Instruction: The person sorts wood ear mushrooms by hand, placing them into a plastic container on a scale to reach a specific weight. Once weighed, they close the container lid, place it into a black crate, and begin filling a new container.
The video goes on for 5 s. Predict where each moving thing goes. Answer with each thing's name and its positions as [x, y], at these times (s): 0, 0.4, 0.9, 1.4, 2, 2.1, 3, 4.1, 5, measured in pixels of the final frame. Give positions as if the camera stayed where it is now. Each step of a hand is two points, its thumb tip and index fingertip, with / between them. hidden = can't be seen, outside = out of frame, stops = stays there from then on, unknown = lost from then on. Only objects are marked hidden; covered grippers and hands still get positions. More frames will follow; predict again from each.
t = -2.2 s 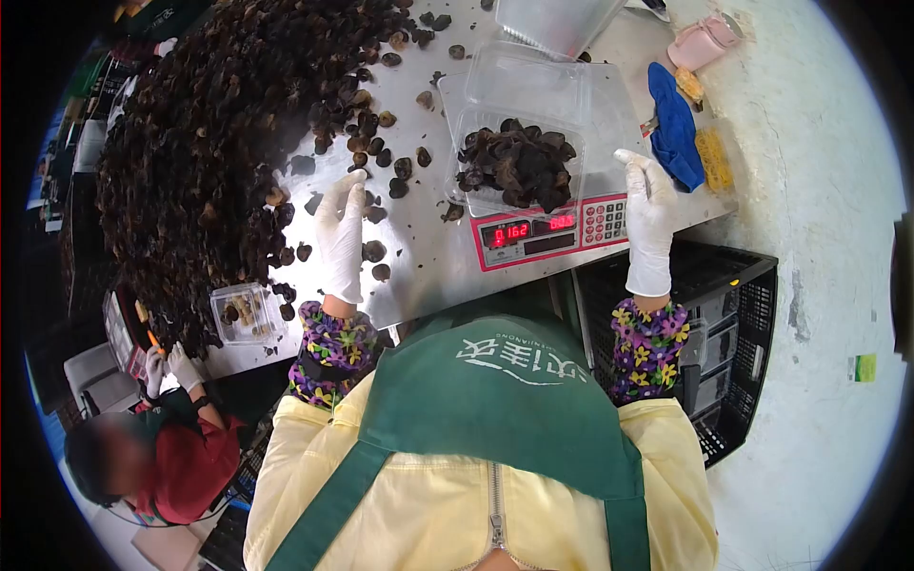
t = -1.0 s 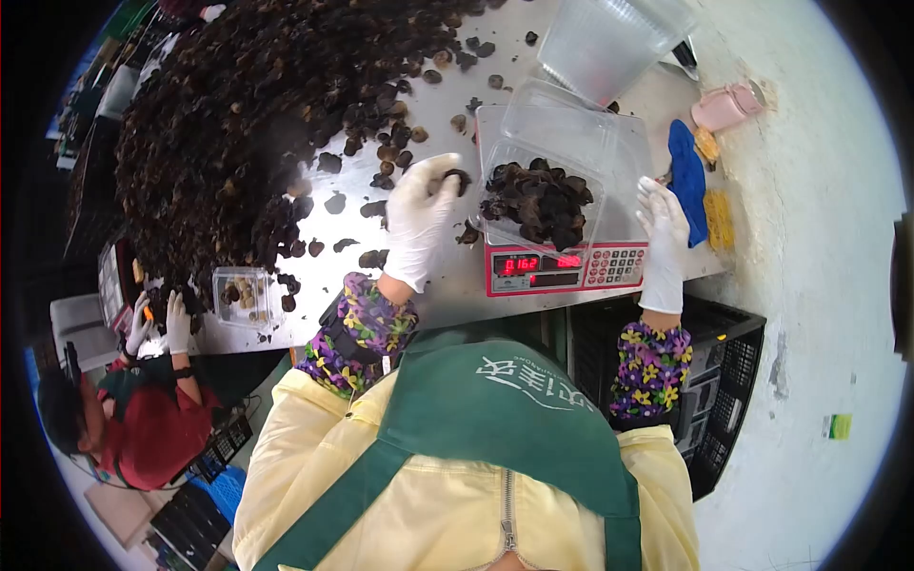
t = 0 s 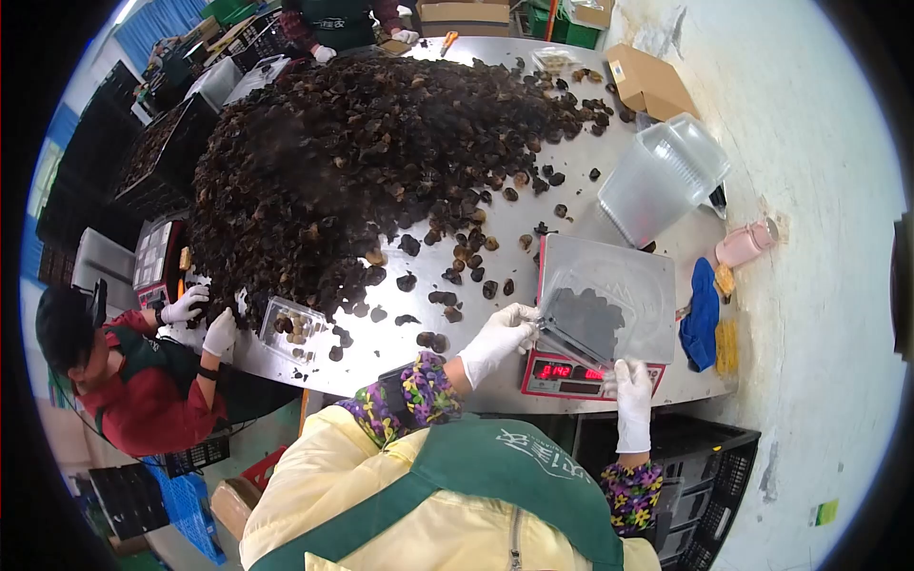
clear plastic clamshell container: [581, 323] [583, 321] [584, 323] [676, 407] [623, 550] [628, 550] hidden hidden hidden
clear plastic clamshell container: hidden hidden hidden hidden hidden hidden [654, 178] [596, 298] [596, 298]
handful of wood ear mushrooms: hidden hidden hidden hidden hidden hidden [447, 295] [401, 313] [407, 288]
small handful of wood ear mushrooms: hidden hidden hidden hidden hidden hidden [434, 338] [434, 338] [447, 362]
left hand: [530, 314]/[536, 316] [536, 326]/[536, 316] [536, 339]/[536, 329] [611, 417]/[627, 397] [615, 394]/[620, 386] [610, 387]/[615, 380] [418, 368]/[420, 359] [401, 320]/[403, 306] [405, 294]/[406, 283]
right hand: [616, 365]/[619, 359] [615, 366]/[613, 365] [624, 362]/[619, 358] [685, 433]/[693, 425] [646, 526]/[636, 525] [647, 522]/[638, 536] [659, 182]/[668, 182] [459, 347]/[455, 332] [449, 365]/[443, 356]

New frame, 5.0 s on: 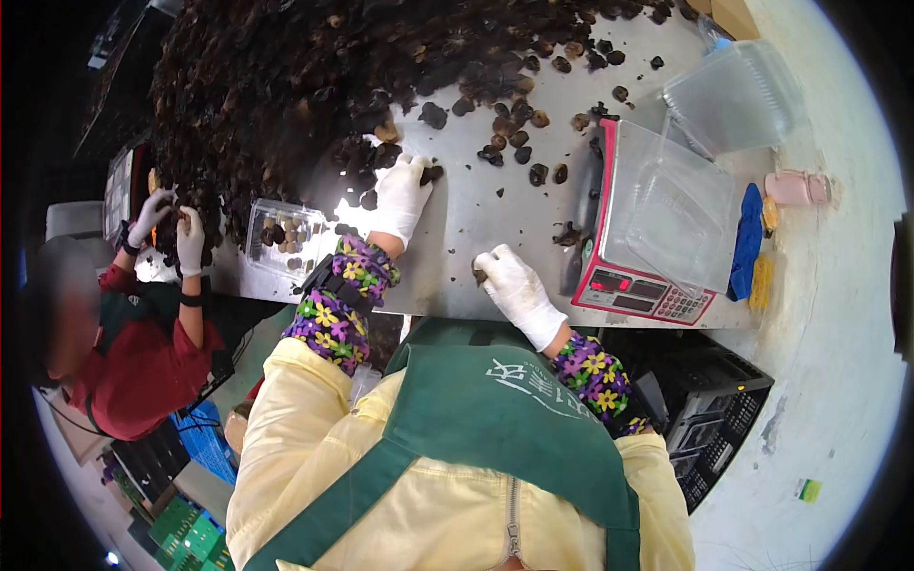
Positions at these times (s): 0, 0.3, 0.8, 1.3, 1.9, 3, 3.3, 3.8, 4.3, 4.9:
handful of wood ear mushrooms: [428, 174] [447, 166] [533, 178] [673, 218] [665, 216] [665, 216] [665, 216] [665, 216] [665, 216] hidden
small handful of wood ear mushrooms: [483, 273] [506, 277] [542, 264] [695, 250] [674, 255] [674, 255] [674, 255] [674, 255] [674, 255] hidden
large brown wood ear mushroom: hidden hidden hidden hidden hidden hidden [457, 171] [451, 162] [521, 232] [671, 234]
left hand: [426, 182]/[427, 168] [454, 175]/[449, 165] [540, 191]/[541, 169] [672, 223]/[681, 179] [515, 111]/[513, 91] [465, 139]/[467, 118] [444, 143]/[452, 120] [447, 157]/[452, 157] [508, 245]/[515, 244] [476, 245]/[475, 185]
right hand: [486, 278]/[480, 267] [512, 283]/[507, 269] [549, 274]/[547, 258] [692, 251]/[711, 226] [540, 245]/[537, 225] [537, 230]/[538, 207] [530, 232]/[527, 210] [520, 240]/[513, 221] [531, 241]/[529, 217] [536, 247]/[533, 208]

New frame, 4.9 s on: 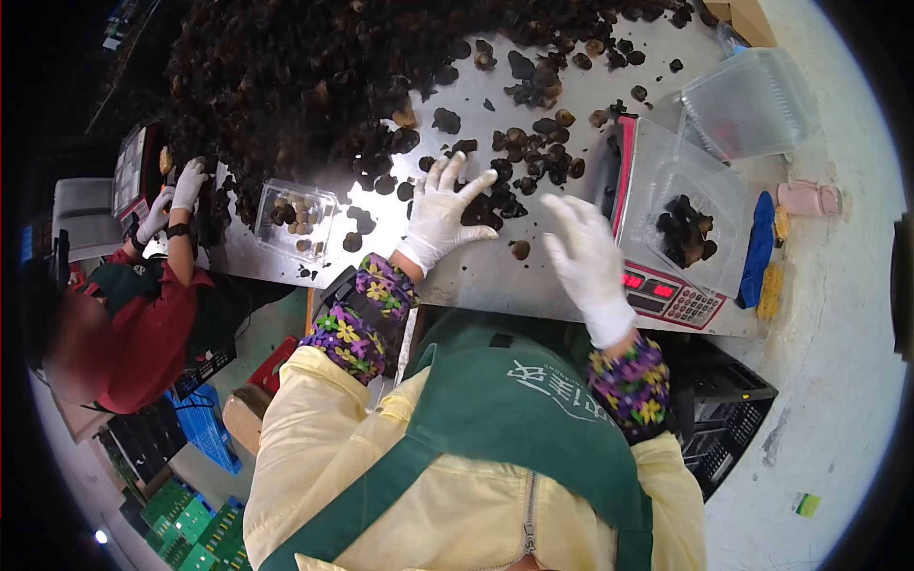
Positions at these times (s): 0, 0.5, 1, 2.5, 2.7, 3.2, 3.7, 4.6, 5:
handful of wood ear mushrooms: [480, 210] [430, 191] [688, 229] hidden hidden hidden hidden hidden hidden
small handful of wood ear mushrooms: [526, 184] [500, 178] [714, 234] hidden hidden hidden hidden hidden hidden
handful of wood ear mushrooms: hidden hidden hidden [497, 188] [484, 200] [478, 221] [475, 224] [700, 233] hidden
small handful of wood ear mushrooms: hidden hidden hidden [549, 184] [555, 211] [539, 194] [690, 240] hidden hidden
left hand: [490, 235]/[492, 174] [439, 197]/[428, 181] [680, 242]/[684, 210] [483, 199]/[497, 182] [486, 217]/[489, 184] [478, 229]/[480, 214] [478, 228]/[487, 207] [698, 241]/[719, 208] [548, 195]/[551, 182]
right hand: [552, 238]/[551, 199] [501, 206]/[492, 179] [707, 239]/[716, 220] [549, 195]/[548, 173] [550, 217]/[555, 196] [538, 196]/[544, 188] [675, 231]/[691, 224] [718, 284]/[733, 265] [727, 284]/[740, 267]

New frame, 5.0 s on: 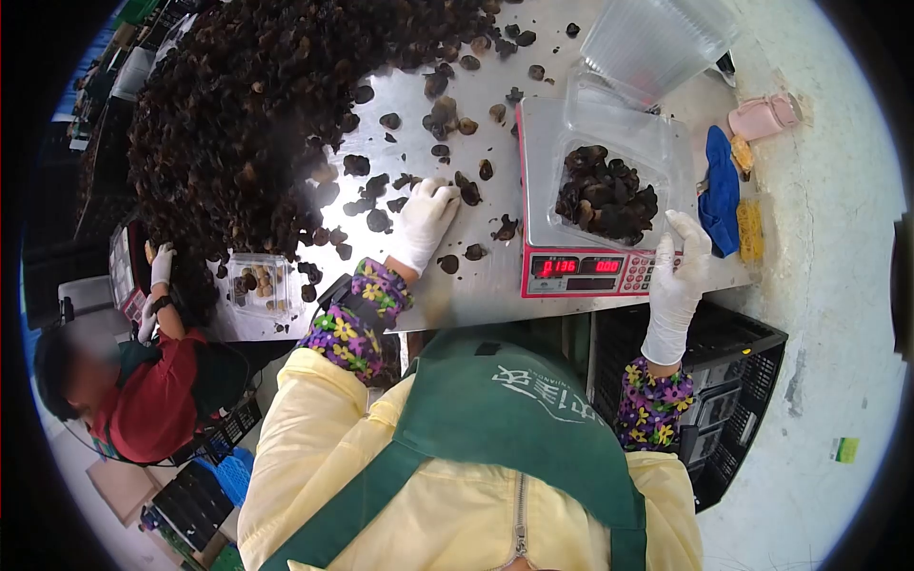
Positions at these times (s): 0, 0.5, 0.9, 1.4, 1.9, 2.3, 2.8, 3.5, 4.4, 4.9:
handful of wood ear mushrooms: [460, 190] [467, 190] [408, 241] [429, 228] [640, 216] hidden hidden hidden hidden hidden
handful of wood ear mushrooms: hidden hidden hidden hidden hidden hidden hidden [360, 197] [367, 187] [336, 203]
left hand: [460, 205]/[458, 192] [480, 200]/[474, 174] [417, 240]/[411, 226] [432, 231]/[431, 220] [644, 236]/[664, 200] [413, 130]/[413, 116] [339, 160]/[349, 159] [385, 223]/[390, 214] [371, 192]/[366, 179] [332, 179]/[348, 169]
right hand: [666, 239]/[673, 214] [664, 240]/[668, 216] [676, 251]/[678, 229] [669, 248]/[670, 226] [665, 242]/[671, 218] [669, 248]/[672, 223] [673, 250]/[672, 226] [643, 235]/[641, 212] [641, 240]/[638, 220] [655, 253]/[650, 231]

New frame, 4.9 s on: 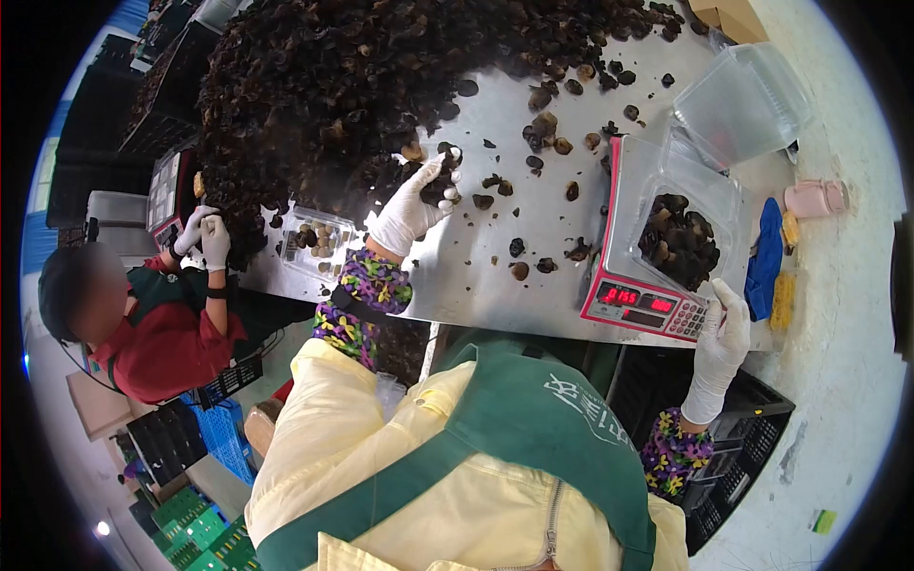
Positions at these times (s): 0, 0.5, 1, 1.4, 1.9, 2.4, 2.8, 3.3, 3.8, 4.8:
clear plastic clamshell container: [683, 234] [683, 234] [683, 234] [683, 234] [683, 234] [683, 234] [683, 234] [676, 234] [683, 243] [715, 288]
handful of wood ear mushrooms: [437, 183] [447, 150] [697, 234] hidden hidden hidden hidden hidden hidden hidden
left hand: [436, 159]/[452, 153] [451, 150]/[447, 137] [691, 236]/[707, 222] [702, 266]/[733, 221] [589, 178]/[593, 159] [562, 195]/[564, 184] [578, 226]/[583, 215] [624, 251]/[622, 230] [638, 234]/[627, 223] [673, 305]/[676, 294]
right hand: [717, 302]/[719, 282] [715, 302]/[717, 284] [733, 312]/[739, 297] [728, 290]/[739, 270] [735, 298]/[742, 280] [734, 315]/[741, 300] [743, 298]/[746, 281] [754, 219]/[739, 205] [735, 276]/[740, 256] [726, 312]/[717, 296]

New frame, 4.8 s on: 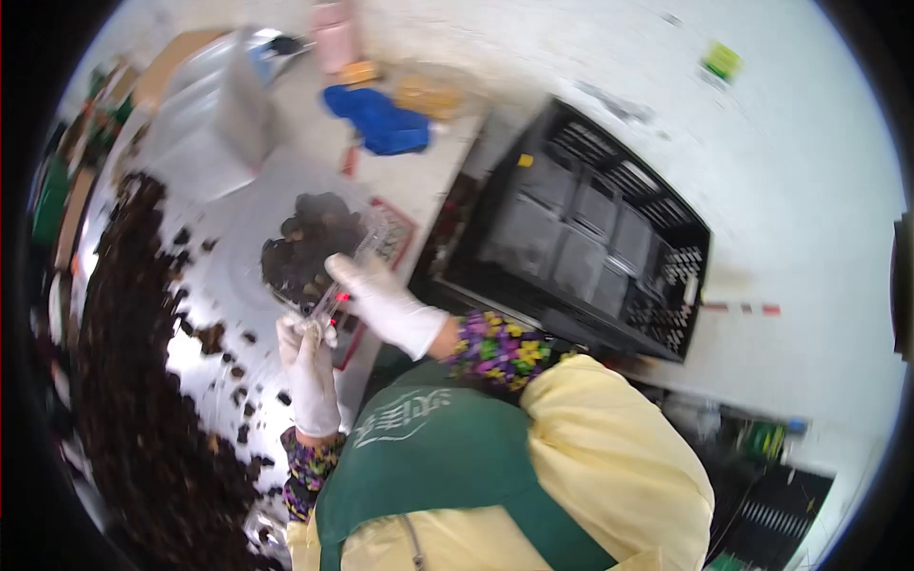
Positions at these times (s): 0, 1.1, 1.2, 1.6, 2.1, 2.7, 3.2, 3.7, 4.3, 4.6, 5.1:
clear plastic clamshell container: hidden hidden hidden [204, 131] [210, 122] [274, 275] [259, 291] stops
dark wood ear mushroom pieces: hidden hidden hidden [255, 463] [252, 457] [224, 420] [266, 314] stops
light brown wood ear mushroom: hidden hidden hidden [204, 340] [204, 340] [204, 340] [204, 340] [200, 341] [201, 380] [241, 401] [265, 409]
left hand: [312, 324]/[303, 317] [314, 333]/[314, 319] [303, 356]/[301, 342] [319, 454]/[312, 448] [257, 454]/[248, 459] [227, 421]/[214, 423] [240, 391]/[217, 398] [208, 349]/[191, 350] [200, 389]/[202, 373] [238, 400]/[236, 387] [249, 376]/[229, 358]
right hand: [332, 257]/[334, 242] [462, 68]/[454, 50] [316, 64]/[301, 51] [204, 105]/[207, 102] [211, 74]/[224, 56] [321, 300]/[308, 302] [316, 310]/[284, 307] [302, 410]/[282, 410] [286, 400]/[268, 399] [271, 401]/[253, 398] [315, 385]/[286, 363]

